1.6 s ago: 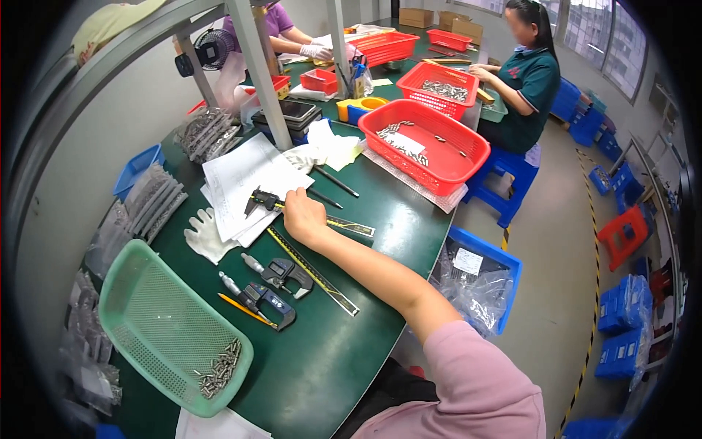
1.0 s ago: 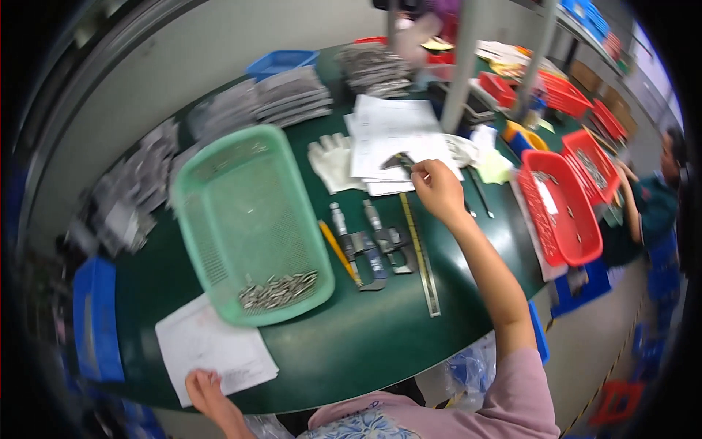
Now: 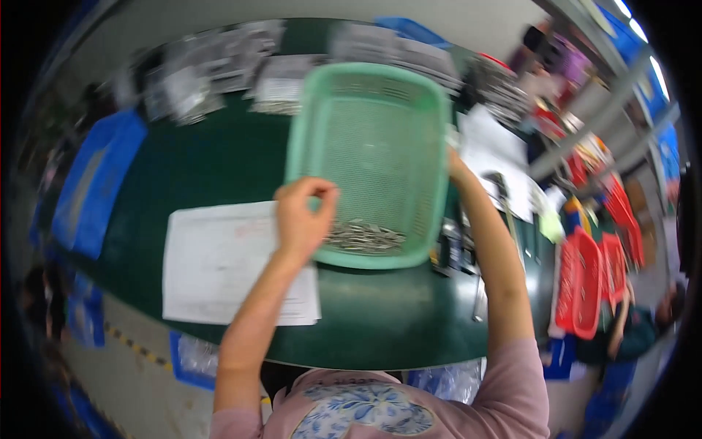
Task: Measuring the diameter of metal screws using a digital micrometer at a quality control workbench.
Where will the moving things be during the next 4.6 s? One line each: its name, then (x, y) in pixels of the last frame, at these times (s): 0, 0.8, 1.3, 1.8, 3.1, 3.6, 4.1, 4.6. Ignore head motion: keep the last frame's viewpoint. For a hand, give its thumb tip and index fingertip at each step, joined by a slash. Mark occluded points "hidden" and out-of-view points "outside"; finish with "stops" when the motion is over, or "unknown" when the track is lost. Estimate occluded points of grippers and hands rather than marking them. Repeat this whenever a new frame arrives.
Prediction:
grey and black digital micrometer: hidden (484, 240) (499, 226) (462, 282) (438, 293) stops
small metal screw: hidden hidden (329, 321) (363, 311) (400, 307) (399, 303) stops
left hand: (322, 195)/(318, 195) (347, 300)/(348, 292) (322, 329)/(326, 320) (356, 311)/(357, 301) (391, 308)/(394, 300) (392, 305)/(396, 300) stops
right hand: (429, 179)/(429, 177) (489, 248)/(494, 226) (507, 218)/(505, 224) (493, 268)/(464, 247) (477, 256)/(429, 274) (467, 259)/(426, 266) (465, 260)/(434, 269) (473, 258)/(434, 270)

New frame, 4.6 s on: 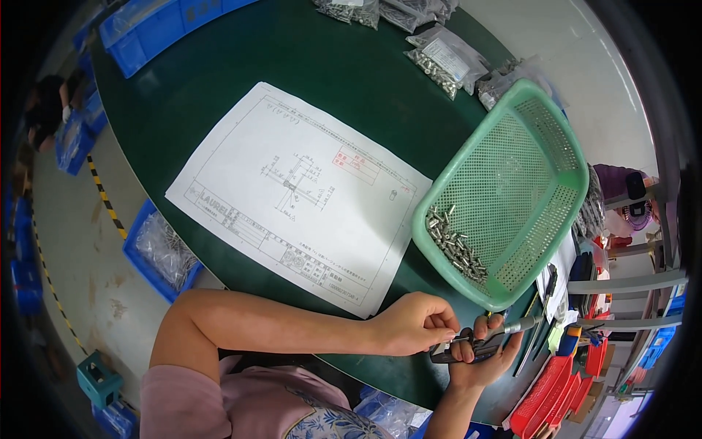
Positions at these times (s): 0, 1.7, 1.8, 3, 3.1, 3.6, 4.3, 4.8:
small metal screw: (458, 337) (423, 335) (423, 334) (420, 335) (418, 334) stops
left hand: (452, 336)/(452, 333) (421, 329)/(425, 323) (420, 329)/(425, 323) (418, 333)/(423, 326) (420, 329)/(419, 324) stops
right hand: (525, 331)/(497, 323) (507, 319)/(474, 318) (508, 318)/(474, 318) (512, 319)/(466, 314) (512, 319)/(466, 315) (506, 316)/(471, 314) (505, 317)/(470, 315) (512, 319)/(465, 313)

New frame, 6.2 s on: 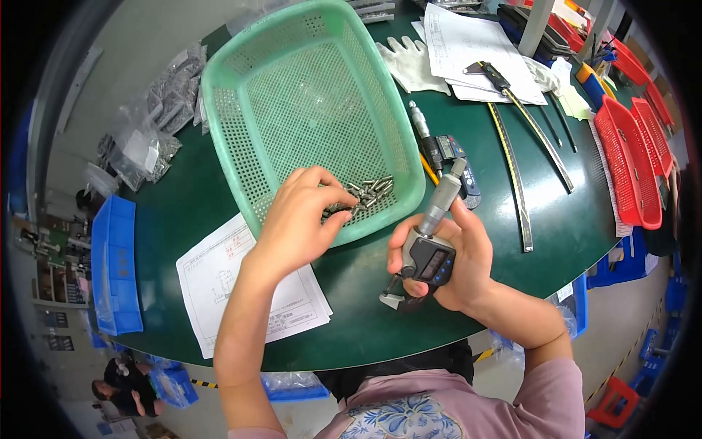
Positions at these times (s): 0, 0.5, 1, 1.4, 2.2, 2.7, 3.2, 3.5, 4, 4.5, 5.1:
grey and black digital micrometer: (427, 250) (425, 250) (427, 250) (421, 252) (419, 254) (419, 252) (417, 253) (424, 252) (454, 248) (461, 238) (456, 242)
small metal screw: hidden hidden (358, 279) (372, 289) (372, 293) (378, 296) (378, 296) (389, 294) (415, 277) (418, 271) (420, 270)
left hand: (342, 218)/(347, 205) (350, 215)/(350, 207) (358, 283)/(365, 270) (369, 296)/(368, 279) (364, 296)/(362, 281) (371, 298)/(370, 286) (369, 296)/(368, 285) (381, 298)/(381, 281) (409, 287)/(411, 272) (413, 282)/(415, 273) (414, 283)/(415, 271)
right hand: (464, 191)/(396, 246) (463, 190)/(397, 246) (464, 191)/(400, 241) (453, 197)/(394, 245) (449, 193)/(388, 246) (443, 196)/(390, 246) (446, 194)/(384, 245) (458, 194)/(400, 244) (485, 182)/(435, 225) (493, 175)/(438, 219) (480, 181)/(436, 222)

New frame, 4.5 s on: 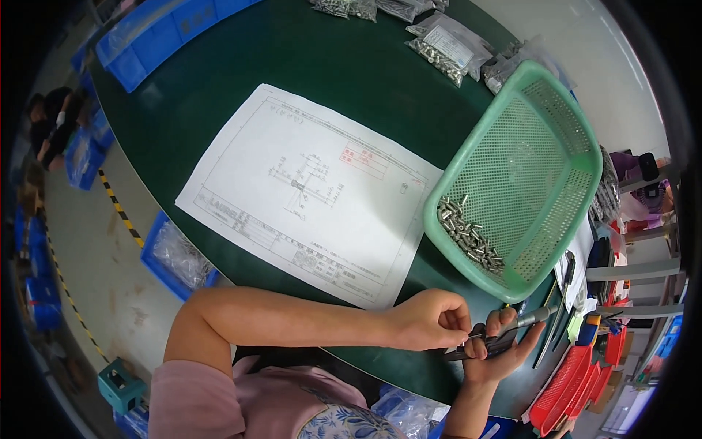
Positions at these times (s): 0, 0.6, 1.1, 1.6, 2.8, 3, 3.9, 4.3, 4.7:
grey and black digital micrometer: (499, 338) (498, 338) (498, 337) (499, 338) (489, 326) (488, 329) (478, 302) (473, 295) (470, 318)
small metal screw: (473, 336) (472, 336) (472, 336) (474, 337) (452, 286) hidden hidden hidden hidden
left hand: (465, 340)/(463, 333) (463, 341)/(462, 332) (463, 338)/(462, 334) (467, 339)/(463, 334) (446, 285)/(453, 277) (466, 219)/(480, 213) (463, 239)/(461, 231) (417, 285)/(427, 278) (425, 310)/(425, 299)
right hand: (544, 325)/(509, 318) (542, 322)/(507, 318) (541, 322)/(506, 318) (542, 323)/(508, 319) (522, 310)/(485, 306) (522, 312)/(485, 310) (515, 289)/(480, 282) (510, 284)/(471, 277) (506, 294)/(468, 296)

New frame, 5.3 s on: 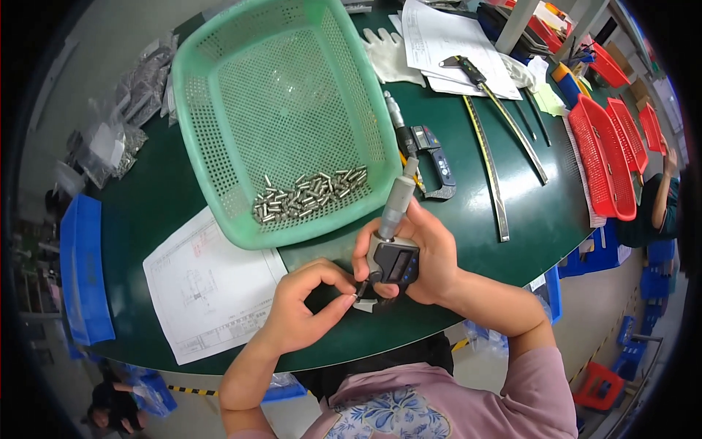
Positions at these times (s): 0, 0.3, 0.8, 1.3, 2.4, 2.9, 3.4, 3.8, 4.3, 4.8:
grey and black digital micrometer: (393, 254) (397, 252) (390, 248) (394, 249) (396, 248) (401, 239) (416, 243) (418, 239) (396, 256) (388, 256)
left hand: (350, 297)/(346, 290) (354, 299)/(352, 290) (346, 295)/(343, 282) (352, 297)/(348, 285) (348, 292)/(347, 281) (313, 181)/(311, 174) (359, 267)/(352, 257) (371, 289)/(370, 277) (364, 306)/(355, 291) (361, 309)/(351, 291)
right hand: (416, 188)/(360, 251) (421, 186)/(364, 247) (415, 186)/(357, 249) (421, 181)/(363, 244) (420, 184)/(363, 244) (436, 176)/(373, 233) (450, 172)/(395, 222) (441, 176)/(394, 224) (416, 190)/(364, 254) (401, 194)/(357, 257)

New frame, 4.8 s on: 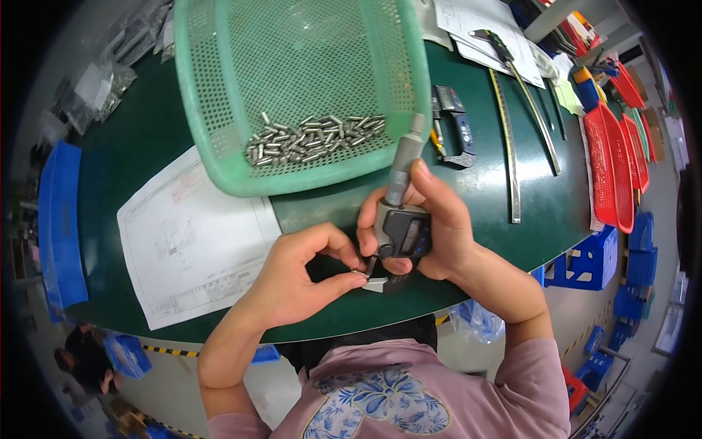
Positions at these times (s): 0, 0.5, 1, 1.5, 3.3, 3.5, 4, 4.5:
grey and black digital micrometer: (401, 224) (405, 219) (412, 217) (428, 208) (404, 216) (403, 216) (415, 211) (422, 210)
small metal screw: (363, 275) (356, 264) (363, 261) (385, 249) (359, 263) (360, 265) hidden hidden
left hand: (360, 281)/(351, 260) (348, 268)/(345, 253) (357, 263)/(352, 249) (380, 252)/(376, 239) (351, 269)/(348, 249) (352, 268)/(348, 249) (334, 136)/(340, 124) (351, 160)/(351, 154)
right hand: (424, 156)/(364, 221) (437, 150)/(370, 211) (454, 147)/(381, 209) (467, 141)/(412, 186) (444, 146)/(372, 206) (444, 147)/(366, 207) (458, 146)/(381, 199) (469, 147)/(394, 195)

